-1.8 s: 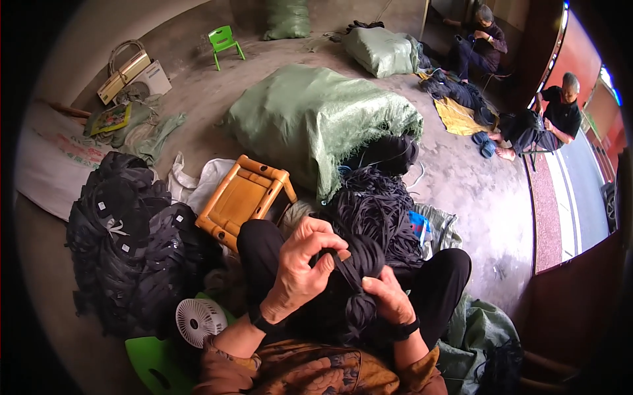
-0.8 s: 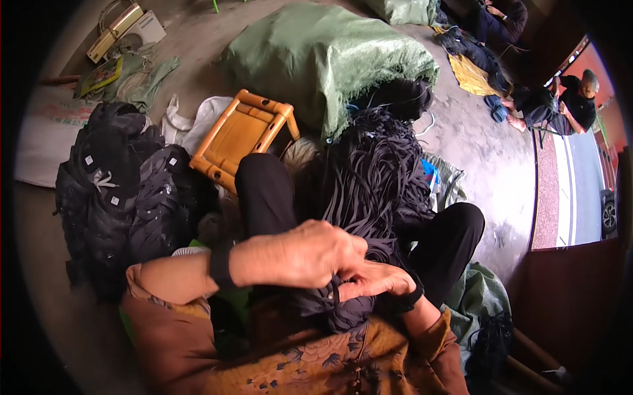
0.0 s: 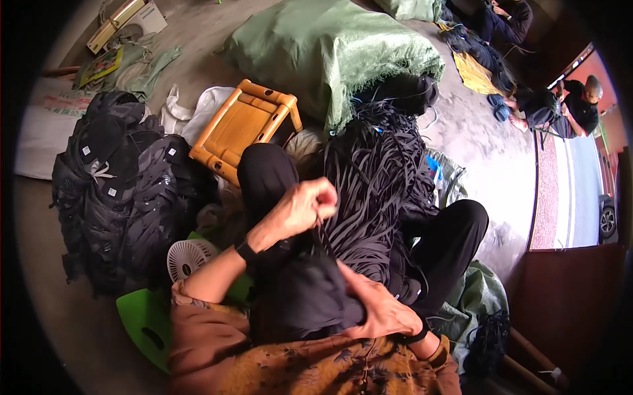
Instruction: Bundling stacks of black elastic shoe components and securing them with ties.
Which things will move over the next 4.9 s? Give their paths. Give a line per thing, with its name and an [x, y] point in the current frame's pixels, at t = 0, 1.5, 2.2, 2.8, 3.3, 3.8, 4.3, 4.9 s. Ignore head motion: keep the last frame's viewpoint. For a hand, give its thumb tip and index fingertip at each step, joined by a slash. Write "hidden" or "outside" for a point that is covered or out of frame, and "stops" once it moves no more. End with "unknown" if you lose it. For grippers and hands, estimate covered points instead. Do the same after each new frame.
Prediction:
bundle of black laces: [351, 242] [394, 206] [411, 195] [409, 190] [403, 187] [468, 123] [599, 198] [574, 241]
left hand: [329, 213]/[327, 207] [322, 243]/[316, 164] [381, 238]/[385, 169] [396, 262]/[401, 148] [393, 187]/[406, 112] unknown
right hand: [345, 328]/[343, 257] [355, 279]/[388, 235] [390, 247]/[407, 194] [447, 217]/[427, 162] [391, 243]/[416, 123] unknown

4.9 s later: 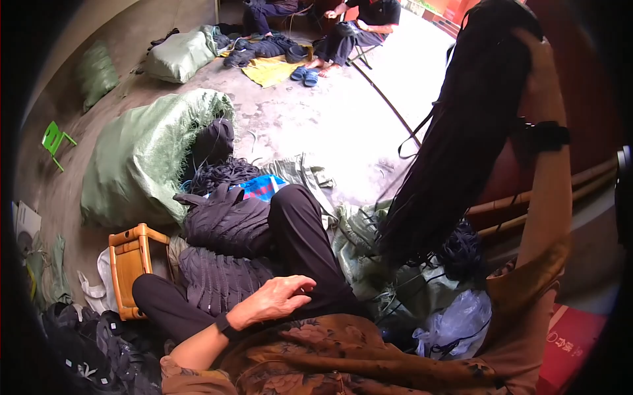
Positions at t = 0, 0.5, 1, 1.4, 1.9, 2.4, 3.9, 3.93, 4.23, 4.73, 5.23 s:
bundle of black laces: [418, 115] [419, 165] [366, 214] [308, 192] stops
stack of black shoe uppers: [228, 281] [228, 281] [228, 281] [228, 281] [228, 281] [257, 291] [238, 302] stops
white tie strip: hidden hidden hidden hidden hidden hidden [251, 269] [248, 269] [250, 266] [236, 230] [247, 244]
left hand: [309, 298]/[313, 284] [291, 287]/[294, 277] [280, 309]/[279, 292] [237, 299]/[232, 271] [257, 302]/[252, 283] [180, 256]/[185, 261] [230, 274]/[243, 262] [228, 275]/[241, 263] [243, 272]/[247, 262] [255, 257]/[253, 263] [254, 251]/[255, 261]

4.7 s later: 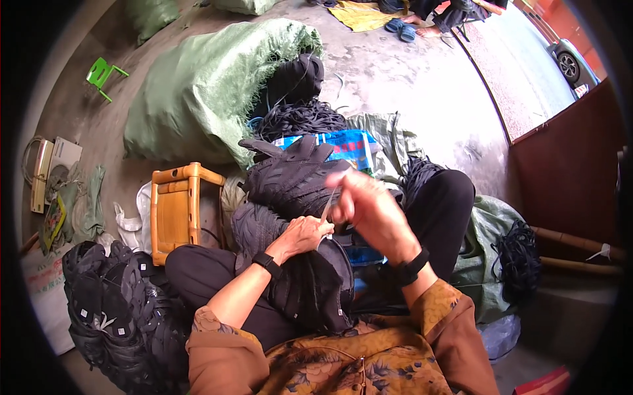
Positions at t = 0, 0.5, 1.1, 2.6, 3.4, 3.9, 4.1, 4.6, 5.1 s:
white tie strip: [327, 209] [322, 210] [340, 228] [379, 222] [364, 179] [326, 194] [350, 161] [366, 161] [348, 217]
left hand: [330, 230]/[324, 234] [330, 222]/[326, 230] [335, 241]/[332, 239] [335, 225]/[337, 229] [335, 168]/[353, 158] [334, 137]/[356, 148] [336, 148]/[335, 133] [340, 212]/[340, 202] [325, 209]/[328, 199]
right hand: [354, 171]/[329, 184] [317, 241]/[322, 252] [412, 212]/[406, 233] [425, 179]/[409, 190] [384, 159]/[351, 140] [343, 198]/[323, 193] [359, 172]/[345, 184] [372, 162]/[359, 168] [359, 215]/[351, 216]

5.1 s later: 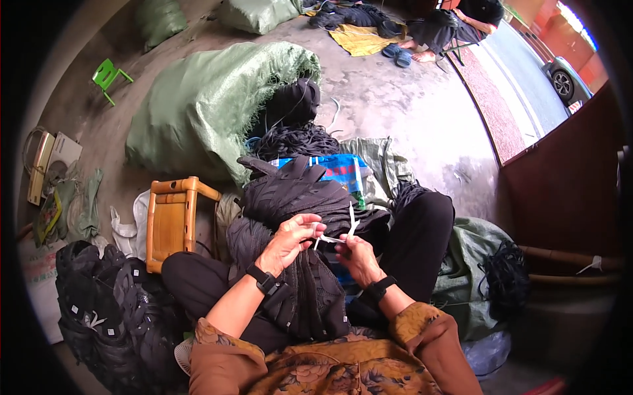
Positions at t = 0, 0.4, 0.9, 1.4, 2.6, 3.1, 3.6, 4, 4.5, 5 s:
white tie strip: [336, 237] [335, 229] [341, 228] [343, 225] [328, 223] [330, 224] [330, 221] [323, 217] [320, 220] [325, 213]
left hand: [315, 228]/[318, 219] [318, 226]/[318, 216] [337, 234]/[341, 223] [329, 237]/[332, 223] [314, 231]/[325, 213] [317, 230]/[321, 216] [314, 221]/[311, 206] [313, 209]/[312, 201] [318, 216]/[313, 203] [322, 212]/[320, 200]
right hand: [348, 235]/[340, 236] [349, 223]/[340, 227] [349, 222]/[340, 223] [347, 223]/[337, 225] [323, 237]/[317, 232] [323, 236]/[318, 223] [321, 231]/[322, 226] [333, 222]/[333, 213] [323, 223]/[319, 219] [316, 228]/[313, 217]

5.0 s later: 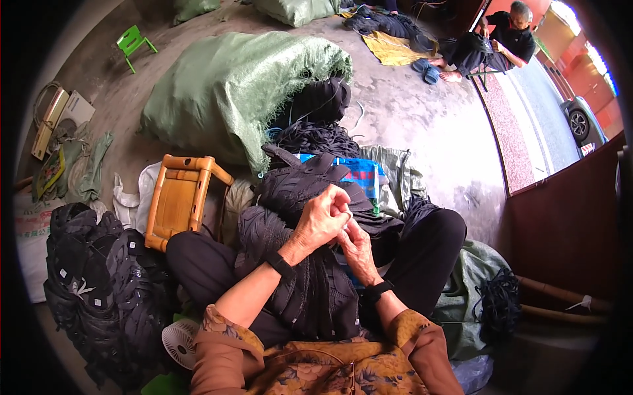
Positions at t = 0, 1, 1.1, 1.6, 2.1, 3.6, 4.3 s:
stack of black shoe uppers: [309, 283] [300, 273] [301, 272] [304, 269] [282, 228] [322, 260] [321, 278]
white tie strip: [346, 214] [348, 245] [348, 245] [348, 245] hidden hidden hidden
left hand: [345, 213]/[344, 201] [247, 202]/[257, 213] [247, 203]/[258, 213] [247, 215]/[256, 210] [252, 183]/[250, 157] [305, 216]/[307, 200] [289, 229]/[282, 207]
right hand: [335, 228]/[332, 217] [354, 258]/[360, 251] [347, 261]/[353, 261] [338, 269]/[334, 263] [326, 256]/[318, 239] [369, 231]/[366, 210] [337, 269]/[350, 216]

